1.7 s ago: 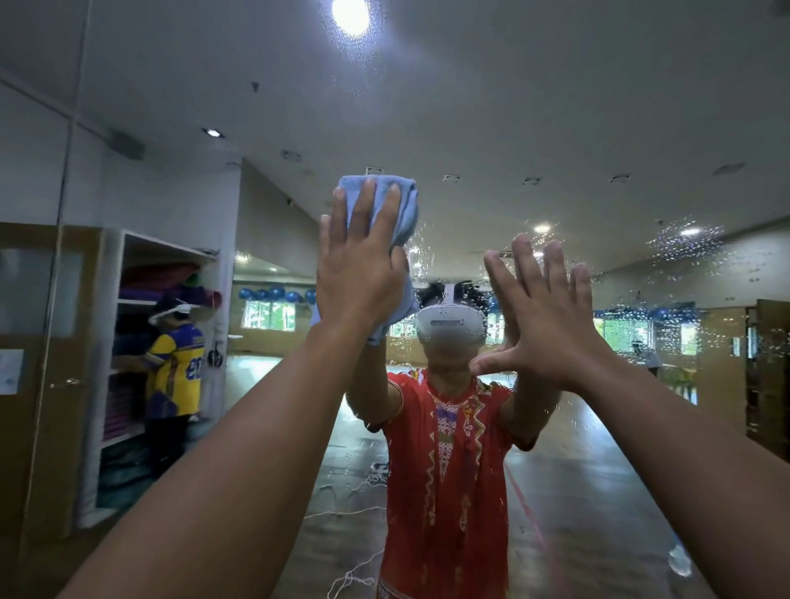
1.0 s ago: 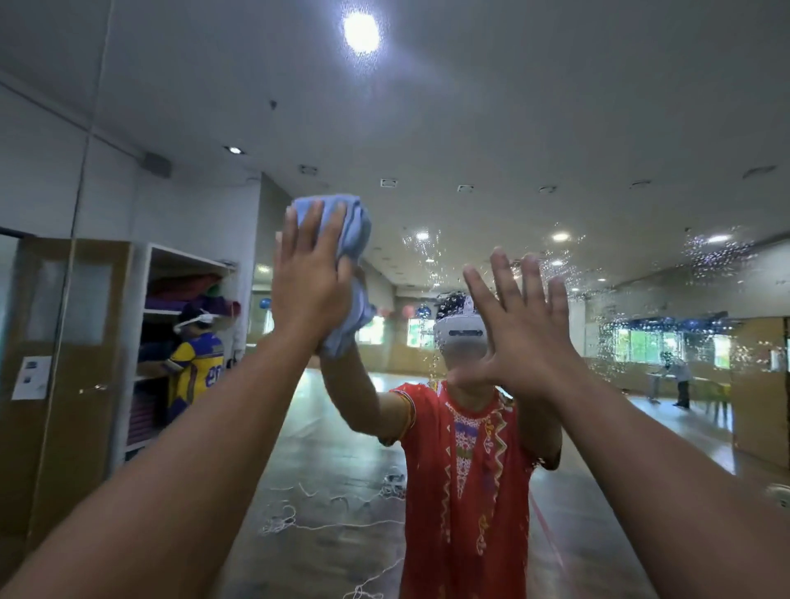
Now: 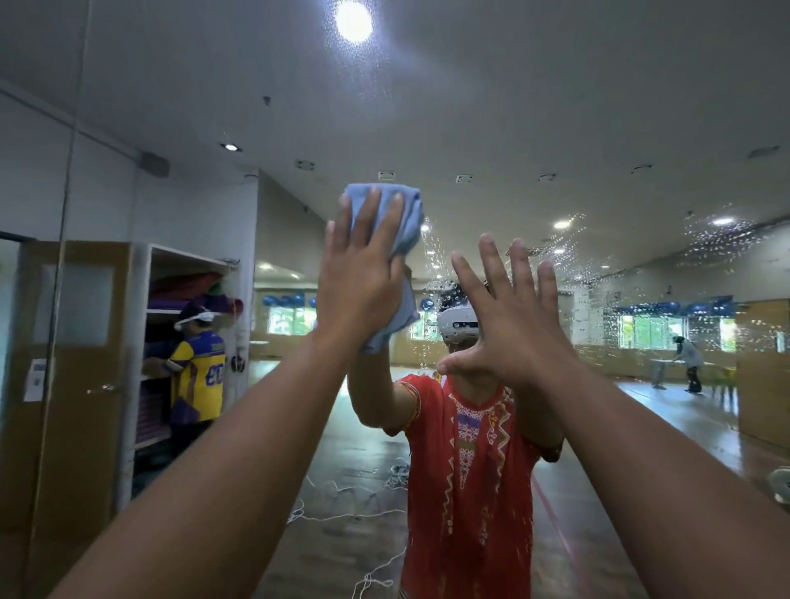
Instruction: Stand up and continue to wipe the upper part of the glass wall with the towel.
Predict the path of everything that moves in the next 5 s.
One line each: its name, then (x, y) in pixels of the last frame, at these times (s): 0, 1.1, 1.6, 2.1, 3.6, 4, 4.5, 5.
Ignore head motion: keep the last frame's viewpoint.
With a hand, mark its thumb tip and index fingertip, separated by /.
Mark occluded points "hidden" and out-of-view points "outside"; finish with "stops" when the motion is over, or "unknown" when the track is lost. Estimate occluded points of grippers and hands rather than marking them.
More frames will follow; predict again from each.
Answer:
light blue towel: (380, 257) (391, 297) (475, 338) (419, 230) (458, 251) (493, 239) (562, 376) (559, 214)
left hand: (392, 251)/(389, 198) (403, 276)/(394, 223) (488, 344)/(511, 295) (442, 224)/(443, 173) (471, 246)/(462, 190) (509, 226)/(487, 172) (567, 380)/(578, 322) (582, 201)/(573, 141)
right hand: (431, 365)/(460, 247) (529, 388)/(558, 260) (534, 383)/(560, 260) (540, 388)/(560, 260) (680, 368)/(723, 227) (685, 375)/(732, 236) (690, 372)/(733, 238) (700, 370)/(739, 237)

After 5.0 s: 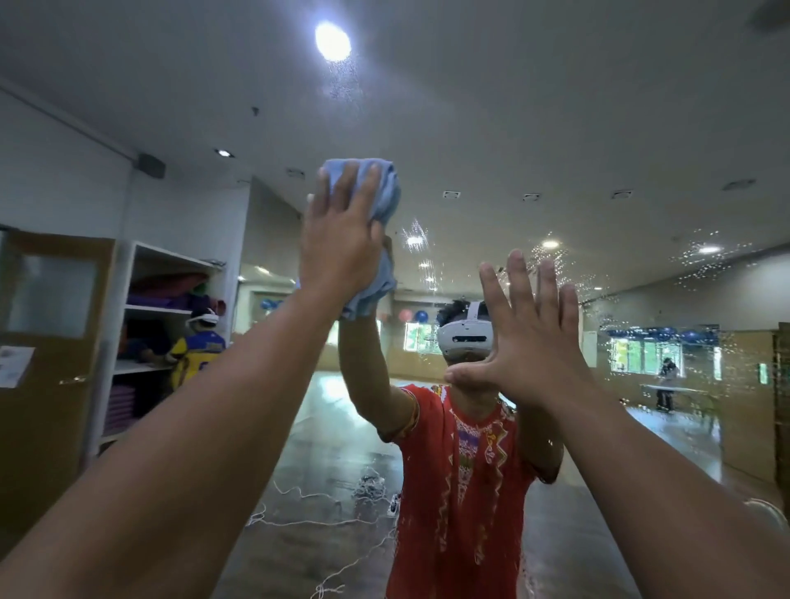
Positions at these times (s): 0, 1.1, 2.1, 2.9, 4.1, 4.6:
light blue towel: (358, 232) (407, 270) (388, 322) (487, 241) (404, 398) (473, 217)
left hand: (370, 222)/(370, 170) (417, 276)/(425, 222) (403, 323)/(401, 268) (511, 248)/(515, 190) (422, 392)/(438, 347) (495, 206)/(492, 154)
right hand: (440, 373)/(489, 261) (441, 370)/(487, 259) (522, 395)/(558, 272) (565, 431)/(588, 284) stops

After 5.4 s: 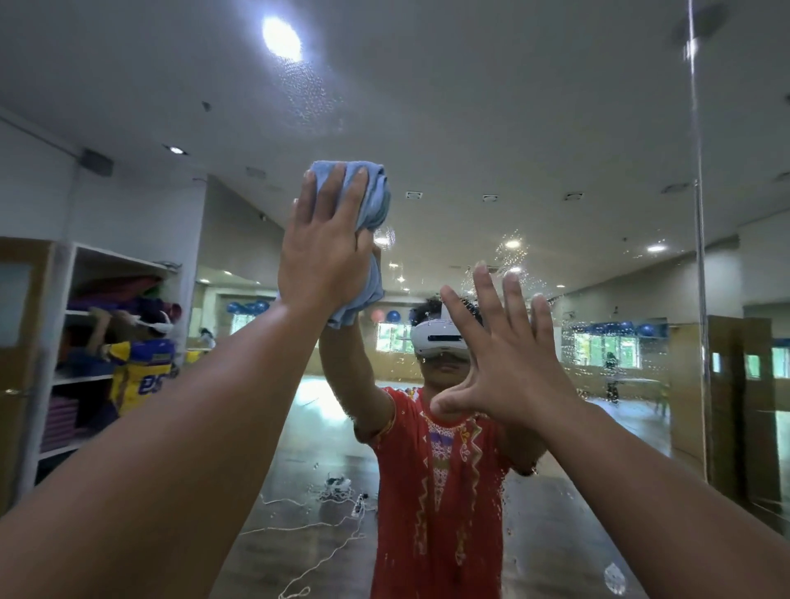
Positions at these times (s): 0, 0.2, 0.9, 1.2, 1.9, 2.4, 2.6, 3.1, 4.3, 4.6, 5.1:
light blue towel: (346, 235) (346, 235) (394, 210) (468, 339) (461, 225) (361, 317) (386, 244) (439, 257) (473, 396) (500, 243) (485, 378)
left hand: (357, 227)/(355, 173) (357, 228)/(354, 174) (421, 197)/(422, 149) (494, 350)/(516, 295) (484, 235)/(494, 180) (374, 318)/(390, 267) (403, 229)/(396, 177) (460, 256)/(459, 199) (472, 392)/(512, 356) (514, 239)/(531, 187) (493, 380)/(530, 336)
right hand: (424, 406)/(450, 280) (429, 392)/(451, 278) (550, 410)/(558, 268) (554, 410)/(560, 270) (553, 412)/(561, 269) (553, 414)/(562, 270) (551, 411)/(562, 270) (622, 398)/(647, 261) (648, 399)/(672, 266) (646, 400)/(667, 268) (645, 400)/(666, 267)

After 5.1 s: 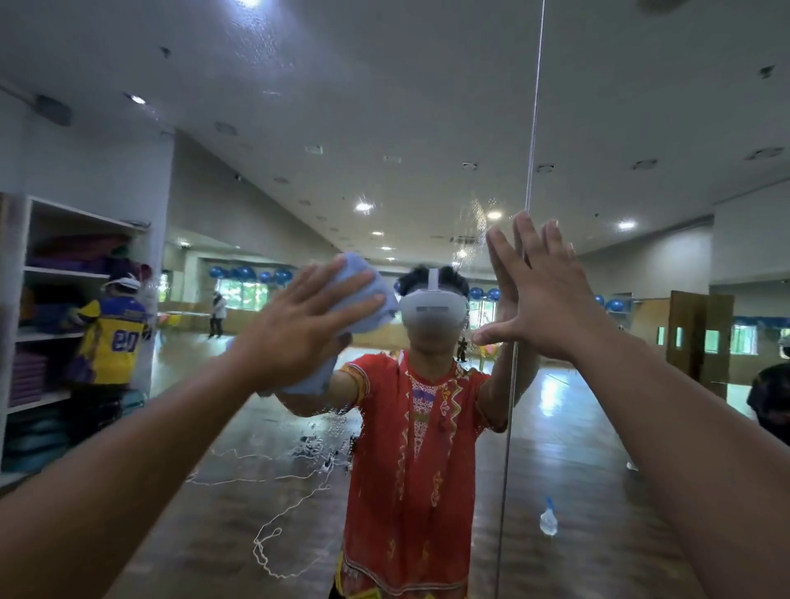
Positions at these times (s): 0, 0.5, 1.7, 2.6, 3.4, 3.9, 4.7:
light blue towel: (331, 316) (364, 219) (431, 398) (418, 471) (428, 537) (370, 360) (336, 484)
left hand: (342, 319)/(373, 280) (382, 211)/(389, 163) (444, 423)/(494, 411) (431, 488)/(480, 479) (448, 563)/(497, 559) (381, 368)/(412, 318) (349, 485)/(371, 438)
right hand: (468, 338)/(495, 220) (494, 336)/(519, 210) (522, 353)/(550, 221) (508, 478)/(525, 372) (503, 507)/(533, 382) (447, 504)/(476, 384) (419, 511)/(454, 385)

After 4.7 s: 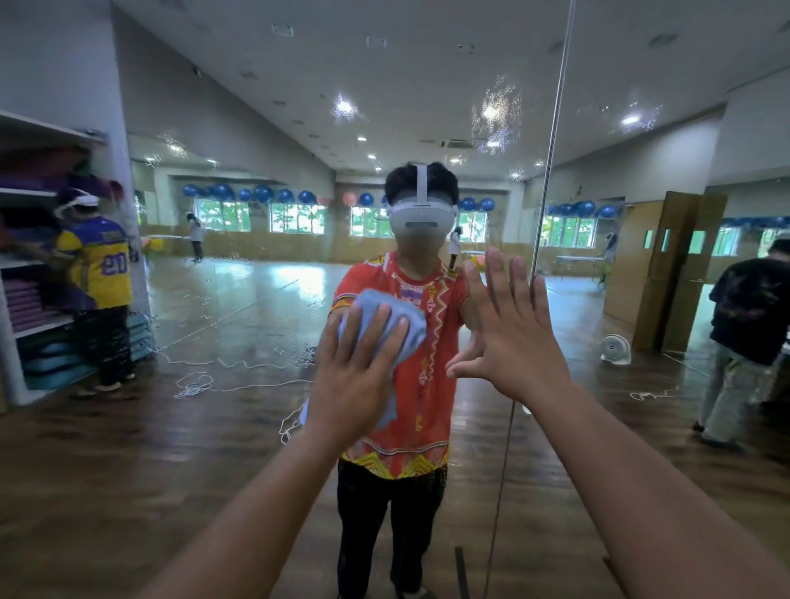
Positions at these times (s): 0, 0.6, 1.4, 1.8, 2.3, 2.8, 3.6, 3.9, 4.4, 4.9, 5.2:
light blue towel: (368, 356) (336, 376) (262, 316) (253, 386) (230, 308) (202, 315) (182, 337) (150, 395) (143, 230) (52, 365) (76, 236)
left hand: (378, 357)/(398, 314) (352, 379)/(359, 335) (283, 313)/(274, 266) (270, 386)/(279, 347) (253, 322)/(243, 276) (224, 314)/(220, 268) (198, 335)/(188, 287) (155, 402)/(165, 356) (167, 232)/(157, 180) (81, 358)/(74, 314) (90, 222)/(66, 172)
right hand: (443, 375)/(476, 262) (445, 369)/(476, 261) (334, 348)/(349, 288) (326, 352)/(340, 296) (328, 352)/(342, 296) (327, 351)/(341, 296) (312, 358)/(325, 295) (241, 344)/(249, 284) (216, 328)/(225, 270) stops

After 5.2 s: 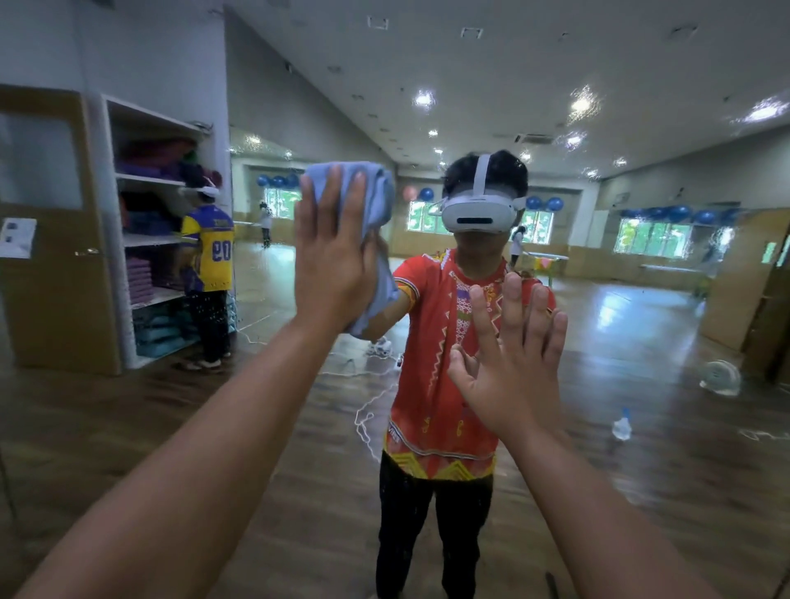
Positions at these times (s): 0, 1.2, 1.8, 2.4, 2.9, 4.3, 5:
light blue towel: (349, 241) (308, 279) (267, 336) (316, 293) (214, 262) (231, 329) (219, 271)
left hand: (366, 228)/(352, 174) (328, 275)/(321, 223) (279, 340)/(285, 297) (332, 296)/(328, 243) (231, 251)/(213, 199) (244, 326)/(250, 278) (239, 278)/(230, 225)
right hand: (463, 345)/(487, 286) (405, 333)/(422, 273) (391, 334)/(405, 282) (392, 335)/(407, 281) (390, 335)/(404, 282) (391, 334)/(406, 282) (302, 317)/(306, 263)

